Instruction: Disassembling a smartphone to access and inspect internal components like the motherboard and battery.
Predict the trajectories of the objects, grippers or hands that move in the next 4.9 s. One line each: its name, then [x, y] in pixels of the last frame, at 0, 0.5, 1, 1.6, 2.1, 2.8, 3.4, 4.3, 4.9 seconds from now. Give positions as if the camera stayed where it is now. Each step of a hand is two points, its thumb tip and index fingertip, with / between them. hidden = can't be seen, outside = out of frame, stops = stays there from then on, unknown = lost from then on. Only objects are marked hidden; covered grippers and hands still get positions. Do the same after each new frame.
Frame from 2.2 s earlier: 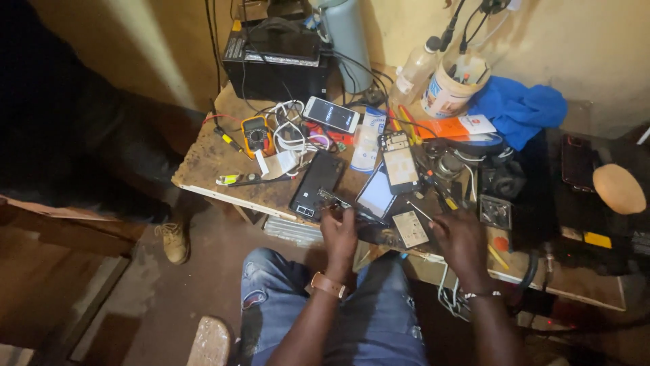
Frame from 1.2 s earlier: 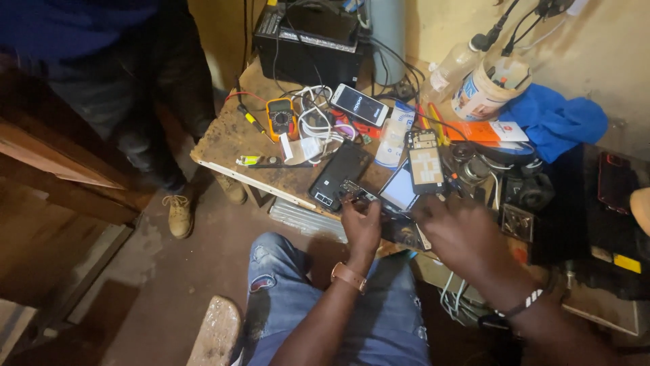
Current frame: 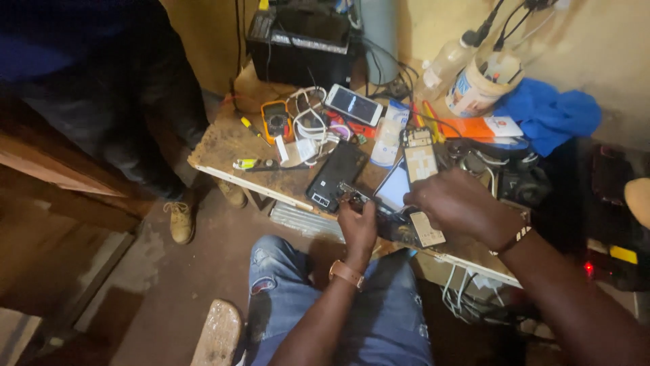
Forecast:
right hand: [430, 209]/[424, 208] [418, 209]/[421, 215] [425, 205]/[422, 209] [405, 213]/[404, 216] [405, 200]/[410, 204] [410, 204]/[408, 202] [406, 207]/[405, 200] [416, 212]/[406, 207] [402, 204]/[396, 197]

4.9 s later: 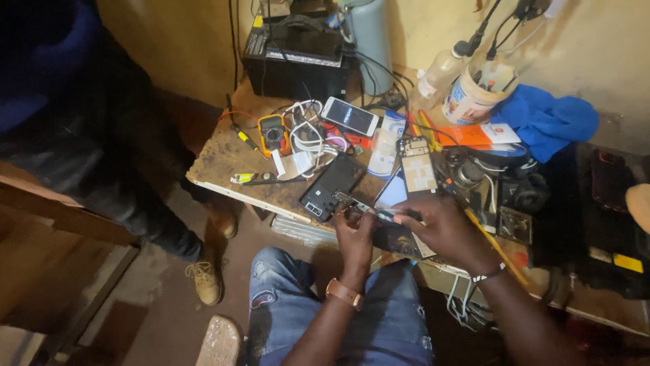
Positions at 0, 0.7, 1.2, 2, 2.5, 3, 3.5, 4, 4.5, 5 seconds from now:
left hand: [374, 210]/[352, 201] [370, 202]/[352, 197] [376, 200]/[354, 194] [372, 208]/[354, 202] [371, 209]/[347, 198] [391, 207]/[355, 202] [379, 212]/[353, 202] [374, 214]/[353, 203] [378, 203]/[344, 198] [382, 200]/[345, 199]
right hand: [398, 216]/[393, 209] [425, 220]/[417, 213] [418, 215]/[415, 217] [417, 219]/[422, 222] [419, 216]/[422, 219] [406, 217]/[411, 224] [413, 223]/[414, 220] [412, 220]/[412, 218] [407, 215]/[409, 212] [403, 212]/[396, 209]

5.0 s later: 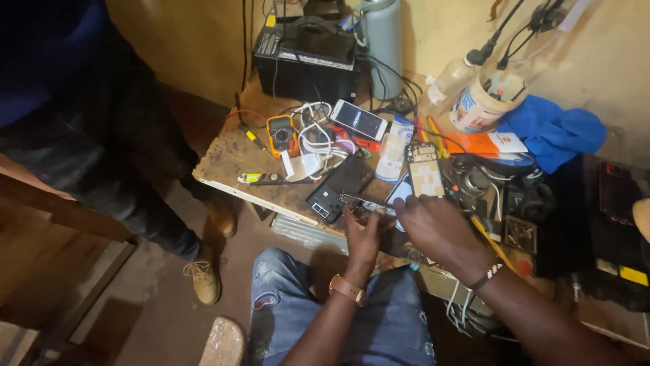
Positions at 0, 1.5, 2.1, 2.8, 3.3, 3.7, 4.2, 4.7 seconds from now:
opened smartphone chassis with silver battery: [373, 206] [376, 212] [374, 208] [373, 205] [373, 208] [373, 209] [382, 199] [393, 200]
thin metal pry tool: hidden [374, 206] [402, 177] [387, 207] [385, 208] [385, 207] [412, 198] [440, 207]
left hand: [394, 203]/[354, 200] [380, 215]/[371, 210] [376, 208]/[364, 202] [377, 211]/[364, 199] [371, 216]/[359, 200] [371, 218]/[361, 202] [380, 199]/[371, 198] [397, 199]/[370, 192]
right hand: [414, 216]/[407, 213] [420, 217]/[414, 216] [406, 221]/[403, 195] [386, 214]/[389, 207] [386, 212]/[392, 207] [386, 211]/[392, 208] [413, 203]/[420, 174] [430, 213]/[450, 193]

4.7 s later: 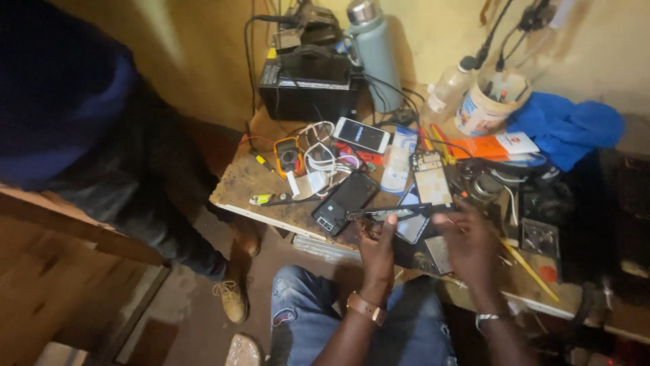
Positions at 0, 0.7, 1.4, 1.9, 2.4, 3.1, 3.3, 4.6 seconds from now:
opened smartphone chassis with silver battery: [394, 212] [384, 224] [370, 231] [369, 230] [371, 236] stops
thin metal pry tool: [447, 216] [477, 244] stops
left hand: [396, 211]/[372, 206] [387, 246]/[381, 204] [372, 226]/[369, 219] [376, 220]/[373, 218] [377, 230]/[371, 223] [372, 235]/[370, 232] [372, 238]/[369, 236] [377, 233]/[374, 228]
right hand: [433, 222]/[451, 201] [375, 219]/[392, 180] [369, 232]/[373, 225] [378, 237]/[380, 231] [379, 236]/[380, 235] [385, 241]/[380, 233] [386, 240]/[378, 231] [384, 236]/[381, 227]

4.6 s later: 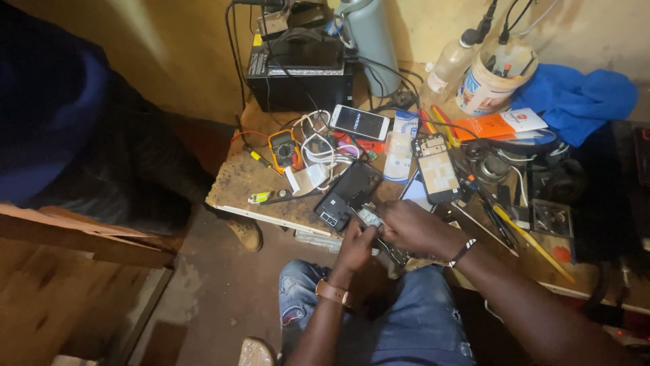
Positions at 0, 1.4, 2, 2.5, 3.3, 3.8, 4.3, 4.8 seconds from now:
left hand: [381, 226]/[377, 220] [377, 218]/[376, 211] [376, 220]/[374, 228] [374, 226]/[370, 229] [373, 216]/[370, 219] [384, 228]/[379, 227] [387, 237]/[385, 230] [388, 236]/[384, 232]
right hand: [388, 229]/[384, 220] [376, 225]/[378, 218] [382, 234]/[391, 234] [386, 235]/[392, 235] [389, 237]/[382, 222] [388, 243]/[385, 230] [393, 244]/[389, 237] [397, 237]/[391, 234]

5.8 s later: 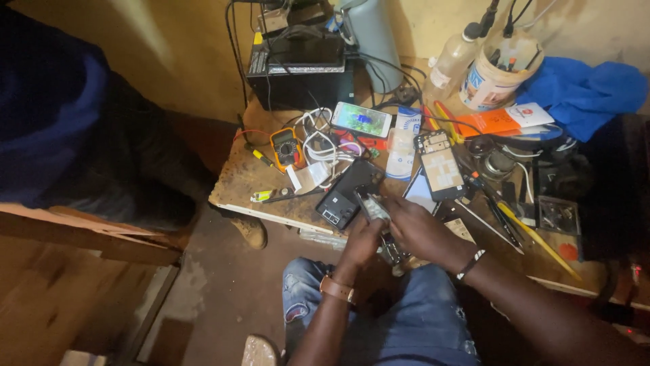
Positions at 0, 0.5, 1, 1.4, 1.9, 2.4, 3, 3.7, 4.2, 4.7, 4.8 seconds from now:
opened smartphone chassis with silver battery: [380, 223] [385, 231] [385, 233] [387, 232] [387, 230] [387, 233] [389, 235] [388, 237] stops
left hand: [391, 214]/[391, 219] [390, 218]/[383, 221] [397, 227]/[391, 228] [396, 227]/[393, 229] [393, 223]/[385, 208] [391, 232]/[393, 216] [389, 238]/[390, 238] [383, 241]/[387, 237] [385, 240]/[390, 229] [381, 246]/[387, 233] [385, 248]/[393, 235]
right hand: [389, 223]/[379, 203] [397, 236]/[382, 214] [396, 231]/[379, 215] [398, 229]/[385, 216] [395, 236]/[381, 216] [390, 227]/[385, 217] [398, 227]/[390, 221] [402, 230]/[399, 227] [400, 225]/[393, 227] [393, 227]/[387, 225] [392, 227]/[382, 224]

